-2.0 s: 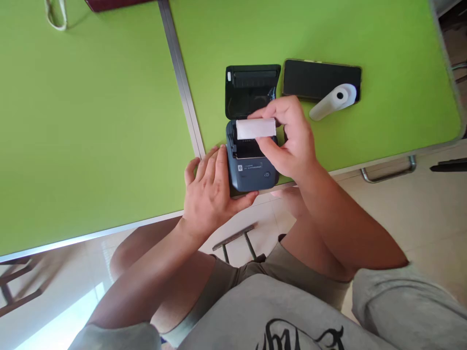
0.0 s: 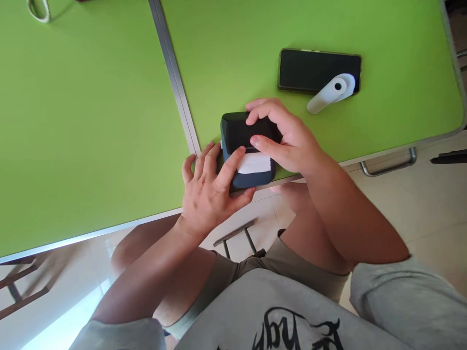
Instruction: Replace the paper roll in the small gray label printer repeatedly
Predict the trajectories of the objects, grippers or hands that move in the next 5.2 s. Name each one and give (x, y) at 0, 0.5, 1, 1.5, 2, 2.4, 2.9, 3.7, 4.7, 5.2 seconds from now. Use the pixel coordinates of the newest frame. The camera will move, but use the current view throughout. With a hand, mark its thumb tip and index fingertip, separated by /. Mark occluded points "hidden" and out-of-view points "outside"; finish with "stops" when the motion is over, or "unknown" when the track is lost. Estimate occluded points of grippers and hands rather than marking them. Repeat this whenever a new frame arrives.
white paper roll with wide black core: (255, 162) (255, 162) (255, 162) (255, 162) (255, 162) (255, 162) (255, 162) (255, 162) (322, 99) (288, 115)
left hand: (252, 187)/(240, 148) (260, 189)/(224, 140) (258, 188)/(227, 142) (256, 189)/(223, 141) (211, 150)/(203, 139) (204, 137)/(207, 161) (225, 143)/(226, 120) (232, 144)/(222, 106) (208, 134)/(227, 117) (207, 133)/(227, 117)
right hand: (248, 142)/(246, 127) (260, 121)/(259, 120) (262, 121)/(261, 117) (265, 120)/(261, 117) (265, 119)/(260, 118) (265, 118)/(257, 117) (269, 124)/(264, 116) (267, 107)/(267, 113) (299, 100)/(303, 101) (289, 122)/(290, 96)

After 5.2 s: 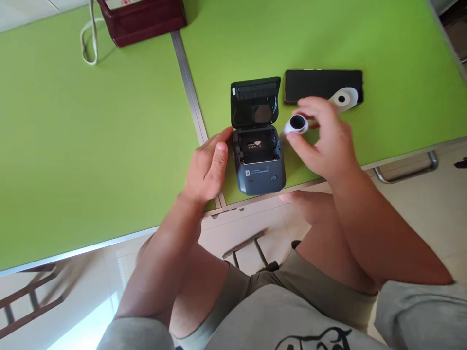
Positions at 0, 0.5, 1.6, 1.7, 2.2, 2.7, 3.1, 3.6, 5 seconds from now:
white paper roll with narrow core: (341, 100) (337, 103) (258, 139) (253, 145) (256, 159) (260, 172) (263, 170) stops
left hand: (223, 144)/(239, 130) (230, 142)/(241, 131) (229, 141)/(240, 131) (230, 142)/(240, 131) (228, 140)/(233, 109) (234, 144)/(247, 117) (260, 152)/(257, 131) (255, 155)/(250, 123) (255, 156)/(246, 122)
right hand: (296, 132)/(297, 108) (316, 120)/(341, 79) (264, 140)/(259, 142) (262, 142)/(256, 148) (266, 169)/(267, 183) (262, 177)/(265, 190) (274, 170)/(281, 180) (268, 148)/(303, 158) (271, 152)/(301, 162)

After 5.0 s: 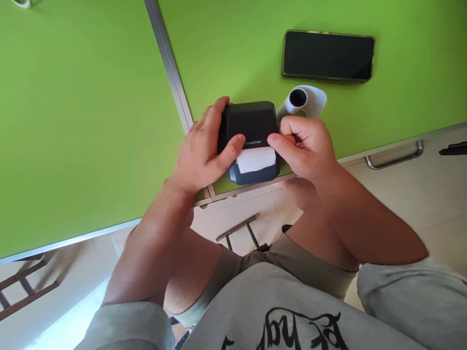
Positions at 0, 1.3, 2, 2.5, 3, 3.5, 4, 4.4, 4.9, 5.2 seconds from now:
white paper roll with narrow core: (256, 159) (256, 159) (256, 159) (256, 159) (256, 159) (256, 159) (250, 138) (251, 140) (404, 52) (382, 80)
left hand: (247, 143)/(237, 102) (247, 158)/(230, 109) (256, 192)/(227, 130) (256, 190)/(230, 132) (255, 186)/(234, 133) (258, 189)/(227, 132) stops
right hand: (265, 138)/(298, 150) (265, 135)/(293, 149) (264, 144)/(286, 154) (260, 152)/(286, 140) (267, 139)/(283, 140) (261, 135)/(291, 126) (259, 127)/(248, 129) (253, 130)/(243, 120) (374, 53)/(343, 45) (365, 77)/(376, 71)

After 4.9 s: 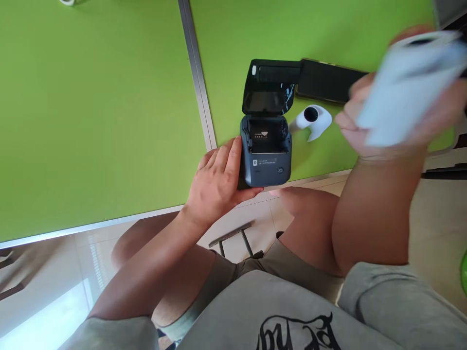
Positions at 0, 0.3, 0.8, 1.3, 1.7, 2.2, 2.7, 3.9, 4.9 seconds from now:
white paper roll with wide black core: (308, 119) (308, 119) (308, 119) (307, 116) (318, 109) (284, 118) (274, 123) (269, 148) (272, 161)
white paper roll with narrow core: (409, 86) (380, 105) (341, 104) (346, 102) stops
left hand: (266, 189)/(244, 137) (269, 189)/(242, 136) (268, 186)/(241, 135) (269, 190)/(242, 134) (267, 186)/(241, 136) (266, 186)/(243, 137) (268, 189)/(242, 139) (262, 188)/(262, 159) (267, 192)/(242, 133)
right hand: (383, 83)/(355, 74) (366, 102)/(375, 98) (330, 111)/(340, 94) (296, 126)/(301, 96) (305, 122)/(323, 76) (284, 123)/(276, 104) (276, 129)/(278, 134) unknown

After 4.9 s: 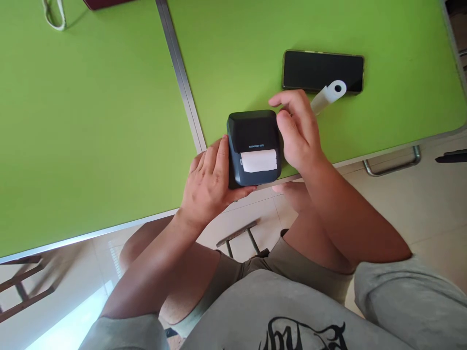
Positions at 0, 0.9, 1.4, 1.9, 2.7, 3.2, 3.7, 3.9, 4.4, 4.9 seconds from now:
white paper roll with wide black core: (259, 160) (259, 160) (259, 160) (252, 142) (347, 80) (296, 109) (285, 106) (289, 100) stops
white paper roll with narrow core: (331, 94) (331, 94) (331, 94) (331, 94) (331, 94) (331, 94) (331, 94) (331, 94) (323, 93) (320, 96)
left hand: (259, 191)/(229, 134) (259, 190)/(226, 136) (258, 191)/(229, 133) (256, 189)/(230, 134) (253, 187)/(252, 141) (259, 184)/(255, 151) (256, 181)/(256, 148) stops
right hand: (275, 113)/(263, 110) (257, 151)/(256, 108) (279, 107)/(279, 105) (263, 135)/(249, 127) (330, 89)/(335, 76) (278, 119)/(286, 108) (284, 120)/(277, 100) (310, 108)/(311, 79) (311, 105)/(322, 67) (306, 106)/(311, 77)

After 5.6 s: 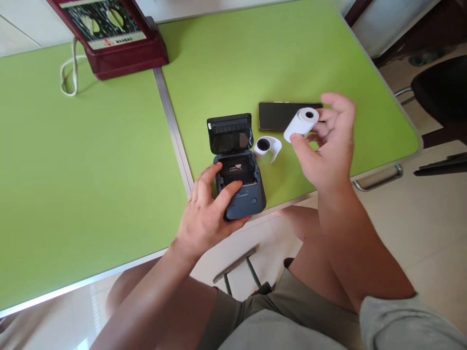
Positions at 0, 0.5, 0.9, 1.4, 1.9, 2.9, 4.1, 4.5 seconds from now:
white paper roll with narrow core: (302, 123) (238, 165) (232, 179) (242, 179) (246, 195) (244, 194) (244, 194) (243, 177)
left hand: (243, 213)/(238, 182) (250, 217)/(215, 166) (251, 218)/(221, 170) (247, 216)/(241, 195) (247, 215)/(241, 195) (249, 219)/(219, 171) (248, 218)/(220, 177) (249, 219)/(219, 178)
right hand: (290, 140)/(306, 99) (253, 163)/(239, 168) (248, 173)/(247, 186) (261, 152)/(249, 144) (264, 159)/(276, 177) (252, 165)/(279, 185) (253, 160)/(266, 158) (249, 168)/(238, 164)

